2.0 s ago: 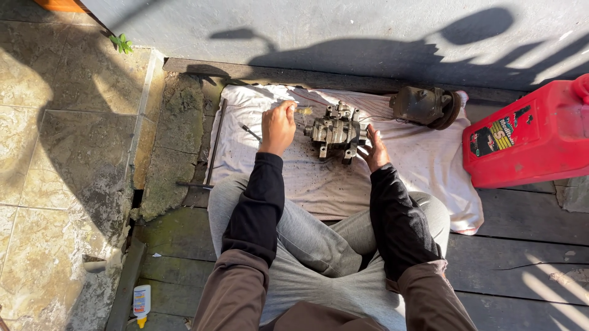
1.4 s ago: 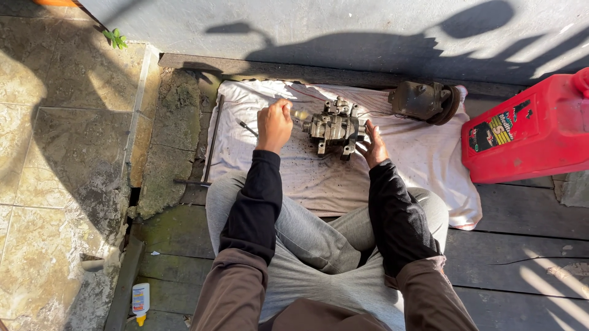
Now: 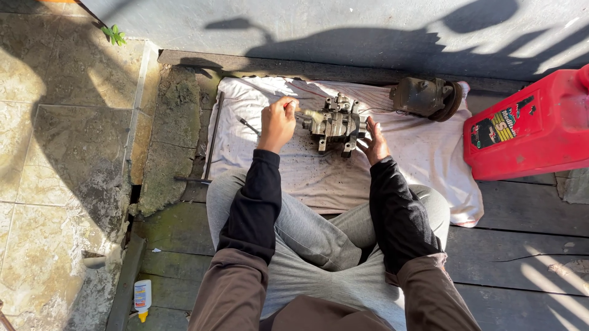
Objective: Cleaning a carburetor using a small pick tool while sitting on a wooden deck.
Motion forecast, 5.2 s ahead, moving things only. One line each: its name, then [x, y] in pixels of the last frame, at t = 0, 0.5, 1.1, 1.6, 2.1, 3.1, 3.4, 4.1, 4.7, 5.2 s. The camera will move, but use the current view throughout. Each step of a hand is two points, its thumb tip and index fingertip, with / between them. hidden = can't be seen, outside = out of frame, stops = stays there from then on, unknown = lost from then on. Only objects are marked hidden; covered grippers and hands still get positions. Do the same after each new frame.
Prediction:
small brush with red-tipped handle: [303, 113] [300, 104] [305, 103] [307, 117] [332, 125] [359, 115] stops
left hand: [291, 106]/[298, 107] [287, 102]/[294, 103] [295, 101]/[301, 100] [296, 106]/[302, 110] [326, 119]/[332, 120] [357, 105]/[360, 103] [357, 101]/[360, 97] [355, 105]/[361, 93] [359, 101]/[353, 100] [358, 104]/[354, 105]
right hand: [379, 122]/[369, 116] [378, 122]/[369, 116] [377, 122]/[368, 117] [377, 120]/[368, 115] [382, 123]/[370, 119] [402, 128]/[371, 128] [406, 130]/[371, 131] [414, 135]/[374, 128] stops

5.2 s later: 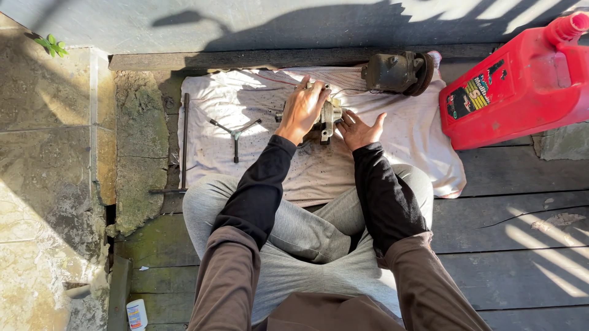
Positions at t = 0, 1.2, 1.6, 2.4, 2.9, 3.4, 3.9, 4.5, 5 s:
grimy metal carburetor body: [318, 116] [318, 116] [318, 116] [318, 116] [311, 118] [307, 121] [305, 117] [306, 116] [310, 118]
small brush with red-tipped handle: [329, 97] hidden hidden [299, 95] [278, 112] [283, 117] [293, 107] [288, 104] [297, 121]
left hand: [326, 90]/[323, 91] [337, 93]/[329, 94] [337, 99]/[334, 99] [291, 93]/[293, 94] [270, 105]/[269, 107] [280, 111]/[281, 112] [288, 110]/[288, 106] [276, 109]/[280, 107] [294, 117]/[293, 115]
right hand: [388, 113]/[350, 110] [386, 112]/[349, 110] [386, 111]/[349, 109] [360, 107]/[343, 107] [327, 126]/[344, 106] [316, 145]/[340, 110] stops

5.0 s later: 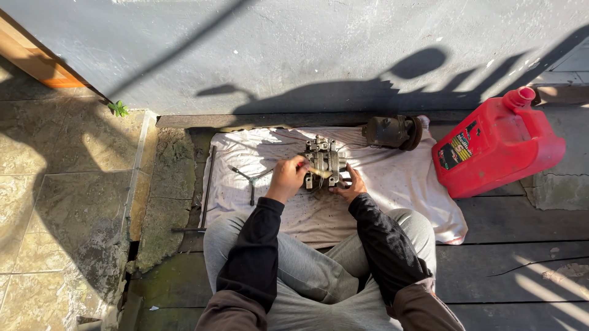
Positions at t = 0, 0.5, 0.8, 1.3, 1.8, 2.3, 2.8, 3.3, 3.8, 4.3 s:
small brush with red-tipped handle: [312, 169] [305, 154] [302, 155] [292, 150] [297, 167] [295, 168] [288, 157] [295, 173] [290, 162] [290, 156]
left hand: [310, 166]/[308, 164] [300, 152]/[299, 151] [298, 152]/[298, 152] [285, 149]/[286, 149] [291, 164]/[294, 164] [284, 163]/[286, 164] [281, 155]/[282, 155] [291, 166]/[289, 165] [286, 158]/[285, 158] [283, 152]/[283, 151]
right hand: [326, 190]/[347, 163] [326, 187]/[347, 161] [328, 189]/[349, 162] [323, 190]/[350, 158] [320, 184]/[348, 155] [323, 173]/[349, 152] [322, 173]/[348, 153] stops

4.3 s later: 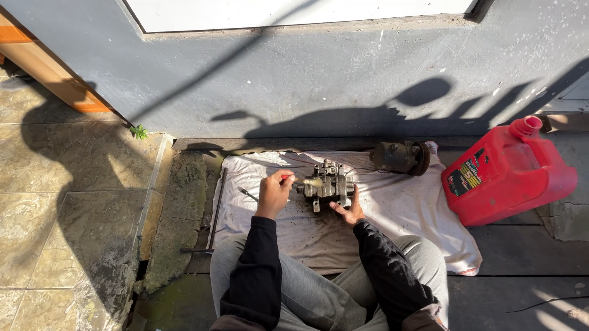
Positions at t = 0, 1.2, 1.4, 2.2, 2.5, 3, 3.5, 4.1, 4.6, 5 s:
grimy metal carburetor body: [328, 186] [328, 183] [330, 178] [328, 183] [329, 184] [330, 184] [331, 185] [335, 181] [335, 183] [338, 196]
small brush with red-tipped handle: [300, 181] [290, 183] [300, 183] [304, 182] [308, 185] [303, 181] [291, 176] [291, 176] [289, 174] [291, 179]
left hand: [293, 177]/[293, 176] [285, 176]/[283, 178] [295, 173]/[292, 176] [301, 176]/[302, 176] [305, 179]/[305, 180] [299, 177]/[297, 176] [286, 173]/[285, 173] stops
right hand: [330, 196]/[355, 178] [331, 191]/[355, 176] [335, 185]/[359, 171] [332, 192]/[356, 176] [332, 192]/[356, 177] [328, 206]/[357, 175] [338, 208]/[353, 180] [348, 191]/[357, 169] [355, 191]/[360, 173] [359, 196]/[359, 181]

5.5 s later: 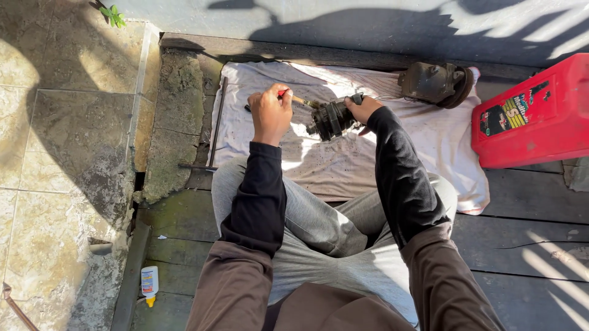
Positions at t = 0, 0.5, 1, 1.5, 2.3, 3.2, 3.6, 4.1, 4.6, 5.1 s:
small brush with red-tipped handle: [298, 99] [296, 99] [293, 91] [294, 96] [317, 101] [335, 115] [335, 105] [338, 130] [340, 110] [347, 111]
left hand: [290, 93]/[290, 93] [287, 92]/[287, 93] [283, 86]/[284, 88] [285, 88]/[285, 89] [316, 94]/[316, 97] [335, 106]/[334, 106] [337, 98]/[338, 92] [336, 114]/[340, 103] [339, 100]/[338, 92] [347, 101]/[346, 91]
right hand: [343, 102]/[354, 106] [347, 116]/[360, 95] [341, 112]/[363, 106] [333, 140]/[356, 100] [343, 143]/[359, 102] stops

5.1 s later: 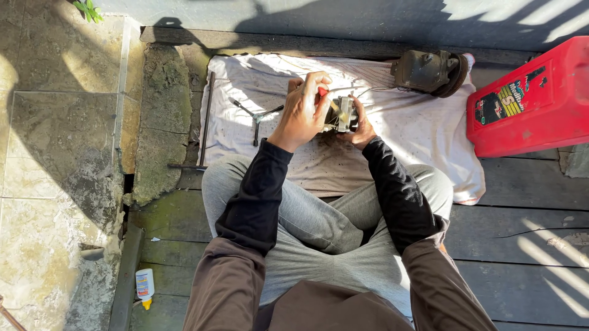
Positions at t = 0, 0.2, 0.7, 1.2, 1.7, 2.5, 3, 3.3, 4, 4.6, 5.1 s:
grimy metal carburetor body: [332, 114] [333, 114] [328, 114] [326, 112] [326, 112] [324, 112] [326, 112] [332, 113] [342, 104] stops
small brush with red-tipped handle: [332, 104] [333, 94] [326, 103] [321, 108] [320, 104] [284, 89] [285, 95] [293, 101] [304, 91] [319, 100] [316, 93]
left hand: [331, 93]/[330, 83] [328, 85]/[329, 73] [319, 86]/[316, 73] [314, 90]/[310, 77] [307, 86]/[303, 77] [278, 74]/[278, 75] [279, 82]/[272, 74] [285, 84]/[284, 87] [298, 80]/[300, 81] [316, 88]/[320, 91] [313, 85]/[316, 86]
right hand: [335, 135]/[351, 92] [335, 134]/[351, 92] [335, 134]/[350, 91] [334, 132]/[350, 88] [337, 127]/[351, 88] [340, 136]/[349, 94] [331, 125]/[351, 90] [340, 124]/[356, 95] [360, 98]/[363, 94] [356, 94]/[362, 89] [356, 94]/[360, 89]

